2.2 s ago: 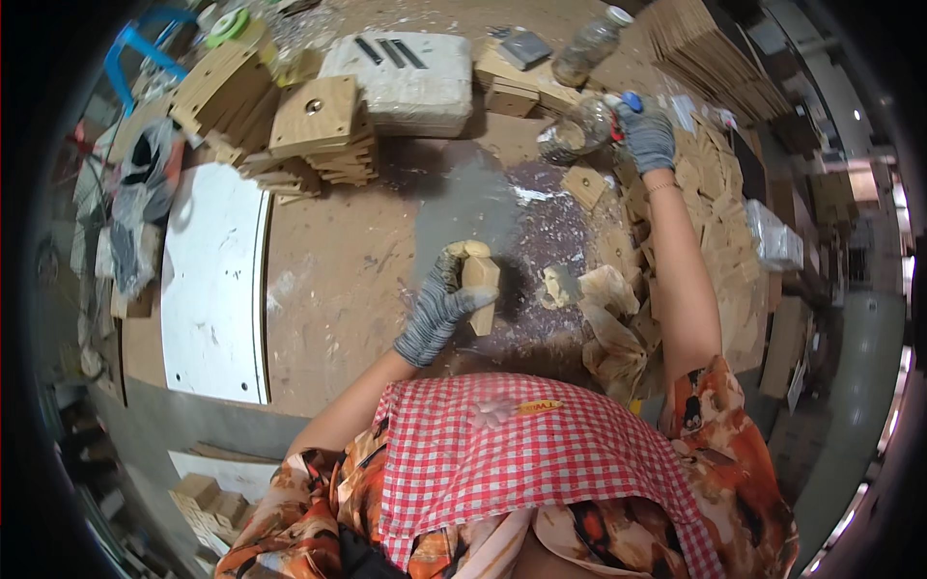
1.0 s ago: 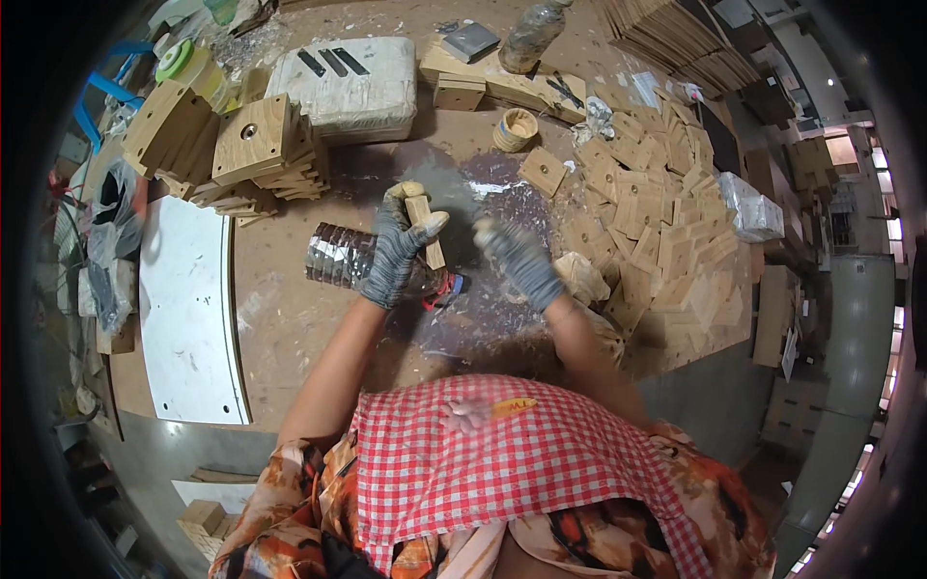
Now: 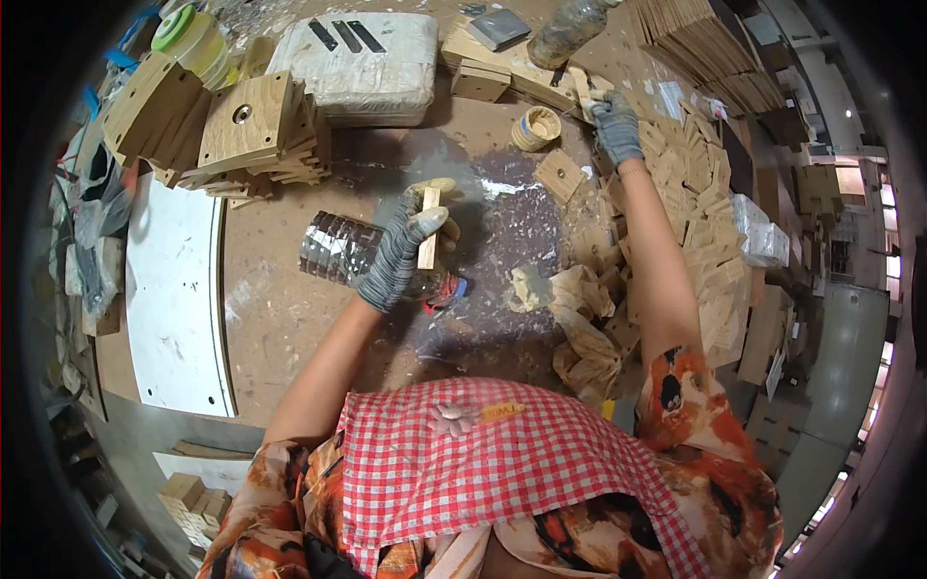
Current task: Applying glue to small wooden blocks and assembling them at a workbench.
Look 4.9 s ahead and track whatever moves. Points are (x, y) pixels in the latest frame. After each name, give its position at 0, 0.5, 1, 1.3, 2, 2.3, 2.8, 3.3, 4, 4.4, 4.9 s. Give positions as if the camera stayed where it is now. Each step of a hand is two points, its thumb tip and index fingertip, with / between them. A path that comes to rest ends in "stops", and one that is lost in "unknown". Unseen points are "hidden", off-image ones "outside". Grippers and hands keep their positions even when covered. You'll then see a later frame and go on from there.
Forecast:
small square wooden block with holes: (429, 232) (427, 238) (432, 232) (421, 221) (444, 232) stops
flat glue spatula: (582, 87) (544, 123) (542, 124) (547, 123) (537, 164) (499, 218) (484, 223) stops
left hand: (439, 209)/(448, 185) (441, 223)/(442, 192) (452, 240)/(436, 181) (431, 221)/(428, 178) (470, 258)/(449, 187) stops
right hand: (587, 107)/(590, 101) (555, 124)/(560, 113) (554, 122)/(560, 112) (562, 129)/(565, 123) (558, 185)/(547, 179) (525, 236)/(513, 225) (516, 236)/(504, 221) stops

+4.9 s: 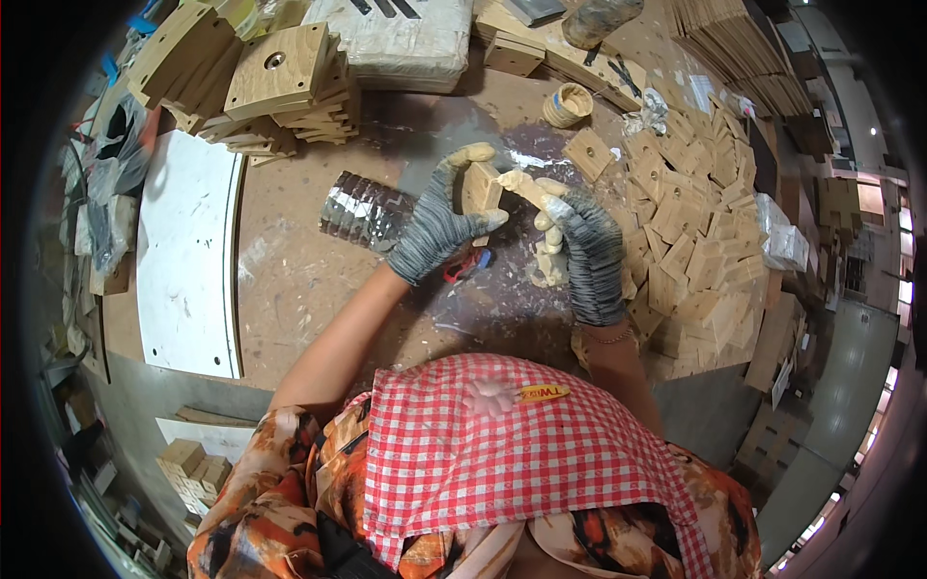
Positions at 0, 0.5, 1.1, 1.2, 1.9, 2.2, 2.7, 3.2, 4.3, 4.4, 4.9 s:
small square wooden block with holes: (481, 194) (480, 193) (480, 192) (478, 192) (475, 192) (477, 191) (495, 191) (476, 190) (358, 203) (351, 202) (372, 227)
plastic bottle with blue cap and red handle: (380, 217) (380, 217) (380, 217) (380, 217) (380, 217) (380, 217) (380, 217) (380, 217) (566, 124) (582, 118) (622, 101)
flat glue spatula: (527, 188) (538, 190) (533, 181) (561, 166) (583, 117) (597, 119) (634, 105) (607, 76) hidden hidden hidden
right hand: (560, 207)/(546, 190) (562, 206)/(550, 190) (560, 193)/(552, 177) (583, 179)/(577, 165) (603, 136)/(605, 128) (614, 132)/(607, 127) (646, 115)/(646, 111) (615, 91)/(612, 89) (650, 170)/(655, 154) (674, 152)/(679, 139) (681, 88)/(696, 84)

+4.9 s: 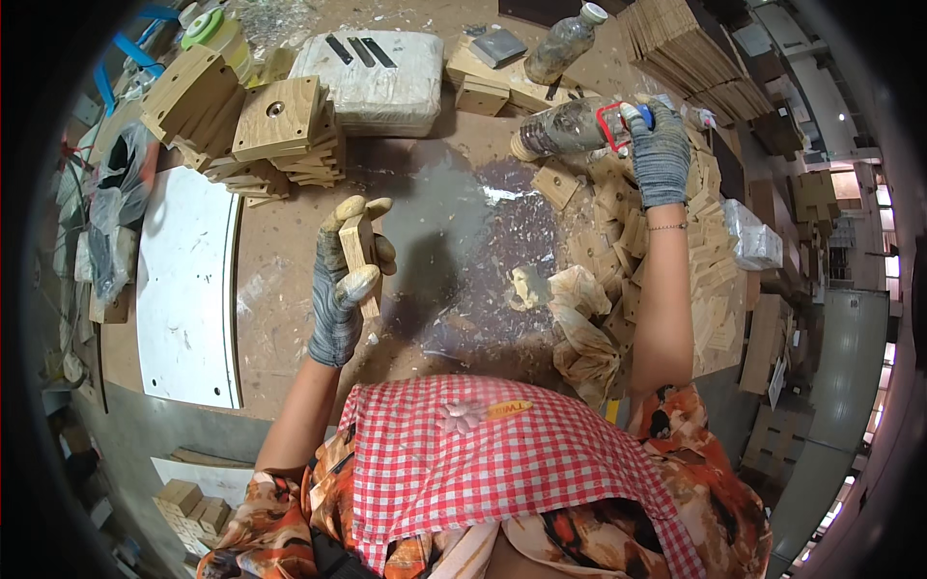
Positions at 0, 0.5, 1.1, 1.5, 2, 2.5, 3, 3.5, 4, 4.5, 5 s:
small square wooden block with holes: (361, 258) (413, 262) (487, 310) (520, 343) (524, 362) (535, 367) (578, 354) (604, 344) (609, 356) (578, 341) (618, 357)
plastic bottle with blue cap and red handle: (577, 129) (552, 129) stops
stained cream cloth rag: (582, 326) (582, 326) (578, 360) (593, 427) (595, 453) (611, 455) (657, 428) (678, 400) (709, 404) (677, 388) (681, 381)
left hand: (373, 272)/(358, 199) (435, 276)/(408, 209) (509, 354)/(487, 253) (541, 385)/(526, 290) (544, 410)/(538, 315) (544, 382)/(565, 342) (587, 381)/(591, 315) (619, 388)/(612, 293) (632, 387)/(610, 299) (598, 301)/(585, 303) (632, 345)/(637, 327)
right hand: (629, 109)/(644, 103) (582, 104)/(599, 86) (589, 288)/(592, 273) (590, 373)/(589, 333) (579, 382)/(582, 342) (575, 394)/(576, 348) (640, 365)/(624, 335) (647, 356)/(648, 329) (688, 364)/(681, 339) (654, 348)/(657, 329) (668, 337)/(670, 323)

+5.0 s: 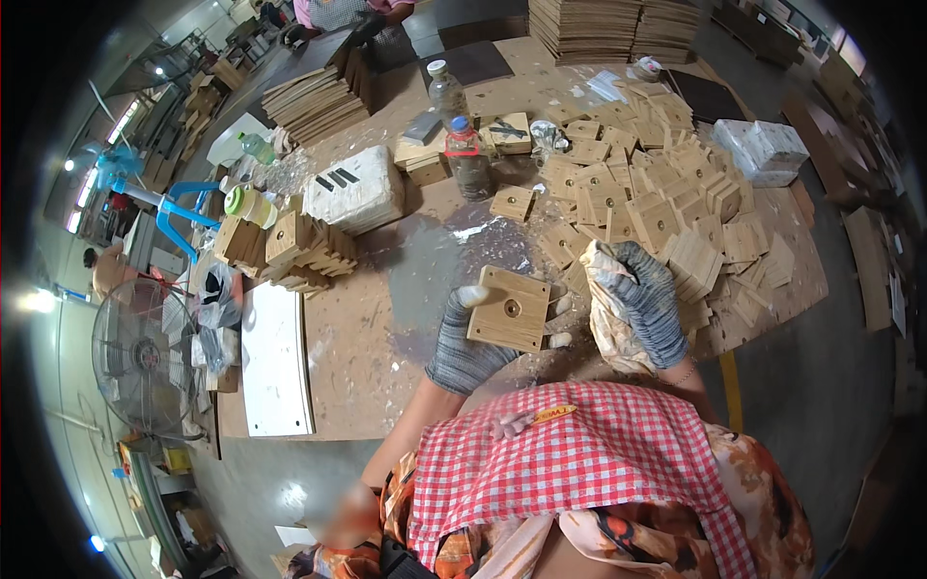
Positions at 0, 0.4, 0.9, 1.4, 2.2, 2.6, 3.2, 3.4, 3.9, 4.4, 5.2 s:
small square wooden block with holes: (510, 308) (539, 306) (548, 294) (487, 302) (480, 314) (479, 298) (463, 306) (459, 306) (471, 309) (466, 303) (445, 287)
stained cream cloth rag: (610, 313) (602, 317) (607, 321) (624, 309) (607, 300) (584, 285) (519, 256) stops
left hand: (483, 287)/(548, 280) (523, 313)/(519, 267) (532, 330)/(522, 280) (450, 281)/(476, 272) (452, 274)/(481, 275) (444, 271)/(469, 265) (451, 315)/(432, 293) (456, 322)/(438, 291) (459, 308)/(436, 265) (478, 316)/(453, 267) (462, 314)/(435, 260)
right hand: (601, 277)/(605, 263) (593, 284)/(593, 267) (603, 283)/(600, 262) (621, 261)/(616, 244) (602, 259)/(596, 243) (580, 233)/(580, 212) (496, 305)/(489, 279) (483, 310)/(485, 286) (486, 306)/(501, 296) (466, 266)/(468, 256) (469, 132)/(480, 107)

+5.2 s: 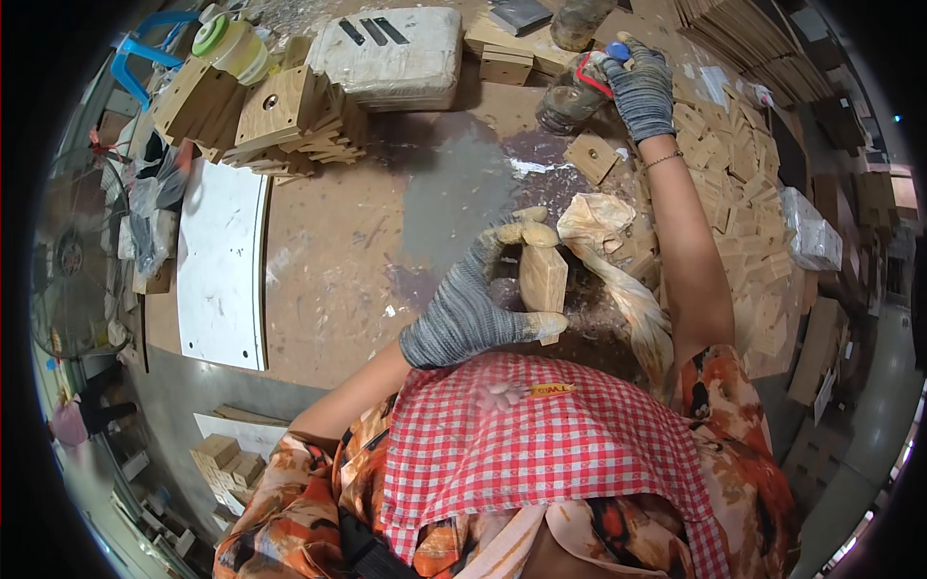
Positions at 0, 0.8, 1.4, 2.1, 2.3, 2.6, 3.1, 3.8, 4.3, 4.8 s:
small square wooden block with holes: (543, 281) (427, 220) (486, 191) (485, 207) (486, 202) stops
plastic bottle with blue cap and red handle: (577, 91) (521, 157) (411, 244) stops
flat glue spatula: hidden (606, 84) (600, 83) (576, 157) (527, 189) (519, 190) (517, 187) (538, 172) (519, 191) (515, 189)
left hand: (554, 326)/(541, 236) (443, 254)/(399, 151) (510, 208)/(473, 154) (506, 220)/(480, 172) (504, 210)/(483, 166) stops
right hand: (598, 58)/(625, 39) (617, 149)/(621, 122) (602, 101)/(608, 92) (593, 165)/(572, 148) (553, 205)/(536, 202) (545, 213)/(536, 205) (543, 215)/(534, 200) (556, 194)/(551, 187) (529, 204)/(531, 180) (526, 203)/(528, 181)

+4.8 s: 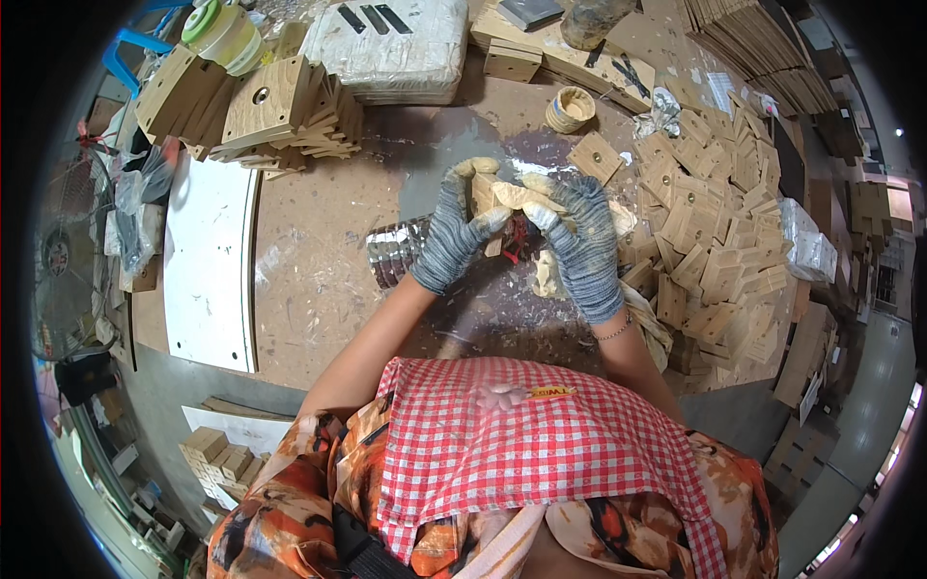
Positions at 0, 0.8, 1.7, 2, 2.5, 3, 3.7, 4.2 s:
small square wooden block with holes: (487, 204) (487, 204) (487, 205) (488, 204) (488, 206) (488, 206) (482, 205) (438, 228)
plastic bottle with blue cap and red handle: (406, 249) (406, 249) (406, 249) (406, 249) (406, 249) (406, 249) (406, 249) (481, 243)
flat glue spatula: (521, 197) (525, 192) (534, 193) (534, 194) (543, 181) (618, 81) (605, 85) (605, 85)
left hand: (508, 214)/(486, 165) (507, 216)/(487, 167) (502, 215)/(485, 168) (503, 215)/(486, 167) (504, 217)/(485, 167) (505, 215)/(488, 167) (497, 211)/(483, 164) (444, 220)/(433, 167)
right hand: (532, 211)/(534, 188) (536, 207)/(538, 185) (540, 206)/(543, 185) (539, 207)/(540, 188) (552, 199)/(555, 177) (620, 93)/(629, 86) (595, 128)/(599, 111) (540, 237)/(530, 203)

